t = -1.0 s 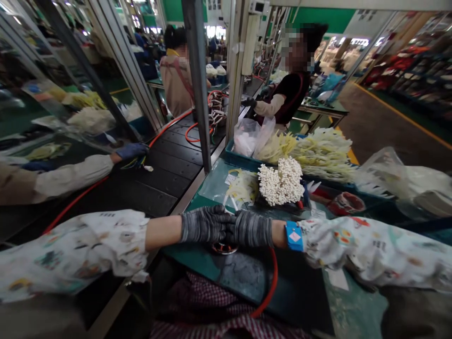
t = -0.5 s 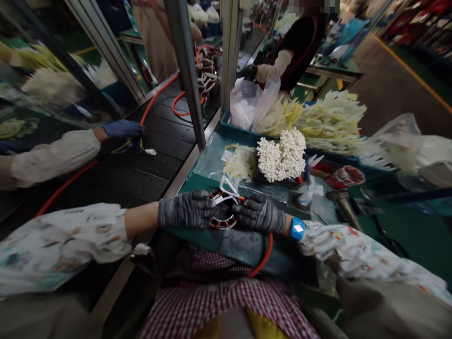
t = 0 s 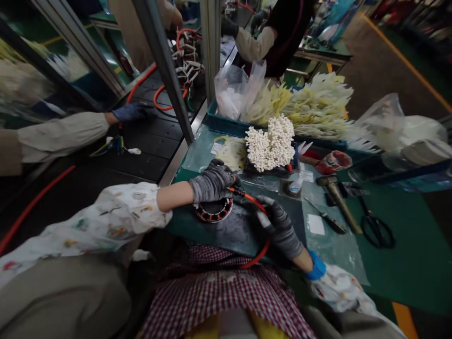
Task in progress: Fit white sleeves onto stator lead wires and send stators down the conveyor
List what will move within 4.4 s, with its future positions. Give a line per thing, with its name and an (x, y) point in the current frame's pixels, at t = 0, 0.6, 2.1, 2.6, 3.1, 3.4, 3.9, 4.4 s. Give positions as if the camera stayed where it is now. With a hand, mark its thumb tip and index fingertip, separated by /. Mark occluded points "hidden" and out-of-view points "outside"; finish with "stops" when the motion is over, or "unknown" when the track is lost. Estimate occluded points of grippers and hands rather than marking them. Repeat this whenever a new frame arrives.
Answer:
stator with orange cable and white-sleeved leads: (213, 204) (214, 203) (211, 199) (211, 199) (215, 203) (208, 202) (209, 211) (214, 213)
curved green circuit board: hidden hidden (236, 203) (241, 193) (247, 191) (208, 208) hidden hidden
left hand: (232, 193)/(235, 186) (232, 185)/(237, 179) (225, 169)/(219, 165) unknown
right hand: (259, 210)/(256, 198) (238, 214)/(233, 211) (228, 212)/(229, 202) (246, 190)/(240, 193) (249, 189)/(240, 192) (212, 215)/(205, 209) (212, 229)/(207, 222) unknown

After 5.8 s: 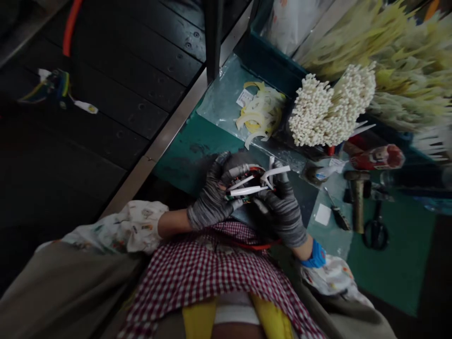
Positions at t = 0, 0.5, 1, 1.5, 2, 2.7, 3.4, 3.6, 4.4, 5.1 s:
stator with orange cable and white-sleeved leads: (245, 186) (246, 182) (237, 162) (238, 161) (238, 162) (237, 163) (236, 163) (237, 163) (239, 163) (235, 163)
curved green circuit board: (244, 200) (237, 195) (233, 176) (236, 175) (241, 176) (242, 176) hidden hidden hidden (242, 176)
thin white cable tie: hidden hidden hidden hidden hidden (248, 196) (248, 186) (248, 183) (256, 173) hidden
left hand: (243, 195)/(243, 166) (244, 193)/(250, 166) (234, 171)/(237, 141) (221, 178)/(234, 176) (234, 184)/(239, 177) (238, 183)/(236, 178) (239, 184)/(243, 179) unknown
right hand: (252, 196)/(254, 180) (250, 194)/(246, 180) (246, 168)/(239, 166) (298, 164)/(295, 158) (312, 147)/(320, 149) (259, 217)/(255, 219) (250, 164)/(242, 166) (248, 174)/(245, 172) (236, 189)/(230, 193) (241, 151)/(236, 135)

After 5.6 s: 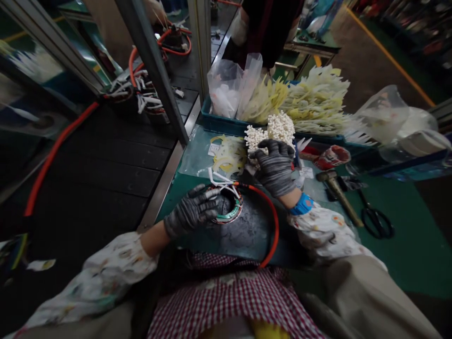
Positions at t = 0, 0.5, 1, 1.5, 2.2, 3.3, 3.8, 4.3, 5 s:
stator with orange cable and white-sleeved leads: (224, 202) (222, 197) (223, 197) (222, 200) (219, 201) (217, 198) (220, 197) (229, 216) (232, 222)
curved green circuit board: (232, 213) (234, 203) (233, 202) hidden hidden (228, 205) (231, 202) (239, 220) hidden
thin white cable tie: hidden hidden hidden (240, 183) hidden hidden hidden (255, 232) (250, 233)
thin white cable tie: hidden (266, 180) (236, 218) (229, 223) (226, 215) hidden hidden (238, 251) (240, 255)
small pale crumpled cloth: (297, 184) (297, 184) (297, 184) (297, 184) (297, 184) hidden (305, 178) (287, 197) (249, 238)
left hand: (216, 218)/(219, 215) (221, 214)/(219, 211) (219, 213)/(216, 212) (222, 215)/(221, 209) (223, 215)/(220, 210) (218, 225)/(212, 210) (220, 188)/(217, 179) (224, 215)/(225, 195) (229, 229)/(233, 205)
right hand: (249, 163)/(250, 158) (274, 173)/(276, 172) (260, 228)/(265, 238) (223, 211)/(224, 200) (227, 206)/(224, 206) (282, 188)/(281, 186) (302, 181)/(304, 180) unknown

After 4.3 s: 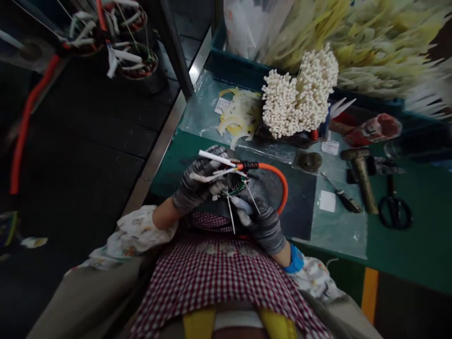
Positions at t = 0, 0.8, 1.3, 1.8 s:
stator with orange cable and white-sleeved leads: (229, 182) (229, 188) (247, 177) (251, 172)
curved green circuit board: (238, 187) hidden hidden (252, 184)
thin white cable tie: (232, 215) (232, 219) (247, 212) (253, 208)
small pale crumpled cloth: (299, 169) (245, 205) (265, 196) (277, 188)
left hand: (223, 180)/(227, 159) (225, 194)/(232, 169) (261, 172)/(263, 156) (271, 165)/(270, 153)

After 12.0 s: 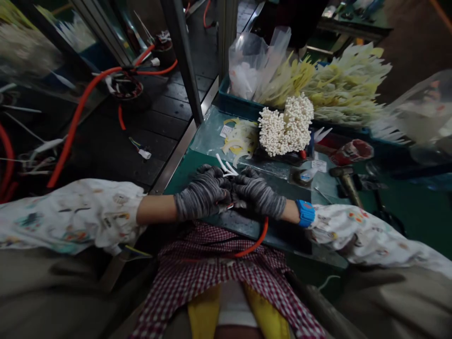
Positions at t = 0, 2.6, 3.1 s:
left hand: (230, 206)/(224, 203) (204, 136)/(215, 148) (236, 160)/(231, 156)

